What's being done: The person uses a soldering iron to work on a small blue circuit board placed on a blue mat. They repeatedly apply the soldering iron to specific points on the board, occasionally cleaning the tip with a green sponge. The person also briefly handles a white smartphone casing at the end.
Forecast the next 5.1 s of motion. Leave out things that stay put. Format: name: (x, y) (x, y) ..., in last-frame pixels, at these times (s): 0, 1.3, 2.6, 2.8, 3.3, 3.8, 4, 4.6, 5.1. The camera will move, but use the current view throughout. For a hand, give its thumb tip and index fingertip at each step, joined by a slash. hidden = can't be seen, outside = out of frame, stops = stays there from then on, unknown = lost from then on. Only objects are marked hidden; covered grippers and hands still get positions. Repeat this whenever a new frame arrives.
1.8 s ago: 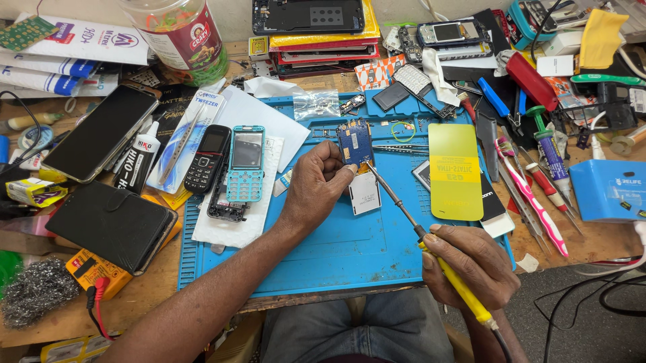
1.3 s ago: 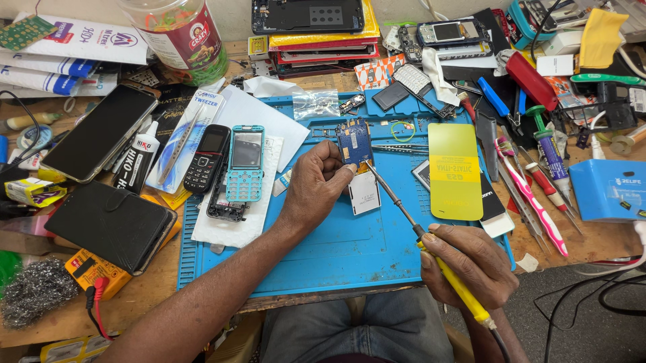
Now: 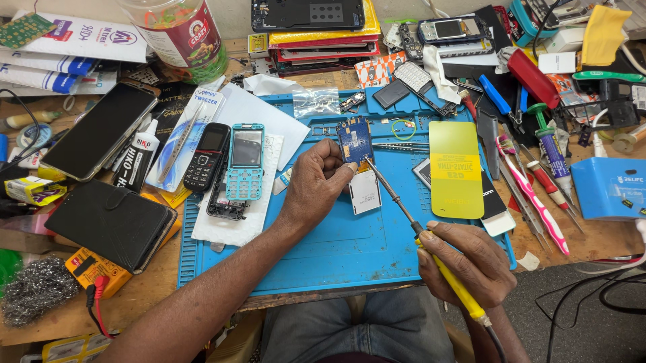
yellow-handled soldering iron: (423, 241) (422, 238) outside outside (606, 333) (490, 256) (435, 234) (414, 240) (411, 240)
blue circuit board with attached white display: (358, 158) (357, 157) (357, 159) (345, 163) (337, 170) (346, 169) (351, 169) stops
left hand: (352, 166)/(349, 164) (351, 163)/(349, 160) (356, 150)/(359, 149) (345, 153)/(350, 154) (343, 177)/(338, 152) (342, 167)/(346, 160) stops
right hand: (422, 247)/(429, 237) (420, 244)/(428, 233) outside outside outside/(641, 344) (502, 277)/(512, 249) (440, 235)/(445, 221) (421, 239)/(419, 227) (416, 239)/(415, 229)

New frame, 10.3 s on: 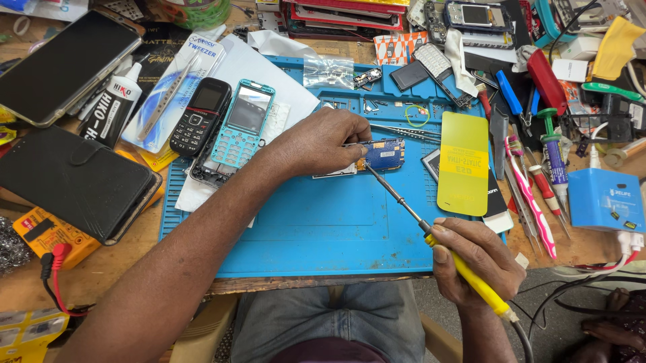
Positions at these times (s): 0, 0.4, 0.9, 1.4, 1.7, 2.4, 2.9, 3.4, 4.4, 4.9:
yellow-handled soldering iron: (433, 239) (433, 239) (430, 238) (433, 237) (434, 237) (432, 236) (432, 238) (434, 238) (453, 241) (442, 237)
right hand: (437, 241)/(439, 227) (435, 241)/(439, 226) (435, 238)/(438, 226) (435, 238)/(440, 223) (436, 237)/(441, 223) (435, 238)/(440, 223) (437, 239)/(440, 226) (439, 240)/(442, 226) (457, 240)/(459, 229) (445, 238)/(450, 225)

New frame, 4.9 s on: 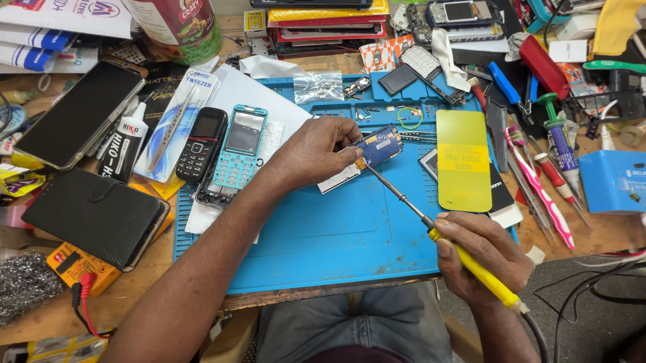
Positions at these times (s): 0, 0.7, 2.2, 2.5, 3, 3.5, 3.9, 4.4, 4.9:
left hand: (358, 154)/(353, 152) (359, 156)/(355, 153) (362, 171)/(360, 157) stops

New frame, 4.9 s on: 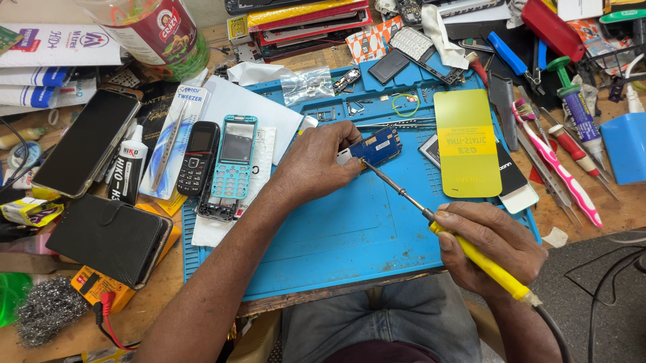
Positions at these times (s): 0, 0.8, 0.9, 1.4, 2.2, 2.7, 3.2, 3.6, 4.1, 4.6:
yellow-handled soldering iron: (438, 226) (439, 226) (440, 226) (571, 252) outside outside outside outside outside outside
blue circuit board with attached white display: (367, 150) (367, 150) (367, 151) (354, 159) (348, 164) (345, 156) (339, 160) (367, 156) (367, 155) (364, 172)
left hand: (356, 165)/(356, 148) (362, 166)/(354, 153) (361, 167)/(355, 153) (360, 171)/(353, 155) (350, 154)/(340, 151) (349, 139)/(343, 130) (351, 156)/(335, 135) (357, 181)/(357, 136) (351, 179)/(351, 138) (350, 189)/(347, 155)
right hand: (442, 225)/(447, 212) (441, 226)/(444, 211) (442, 227)/(446, 212) (553, 255)/(550, 233) outside outside outside outside (501, 217)/(513, 195) (589, 145)/(591, 131)

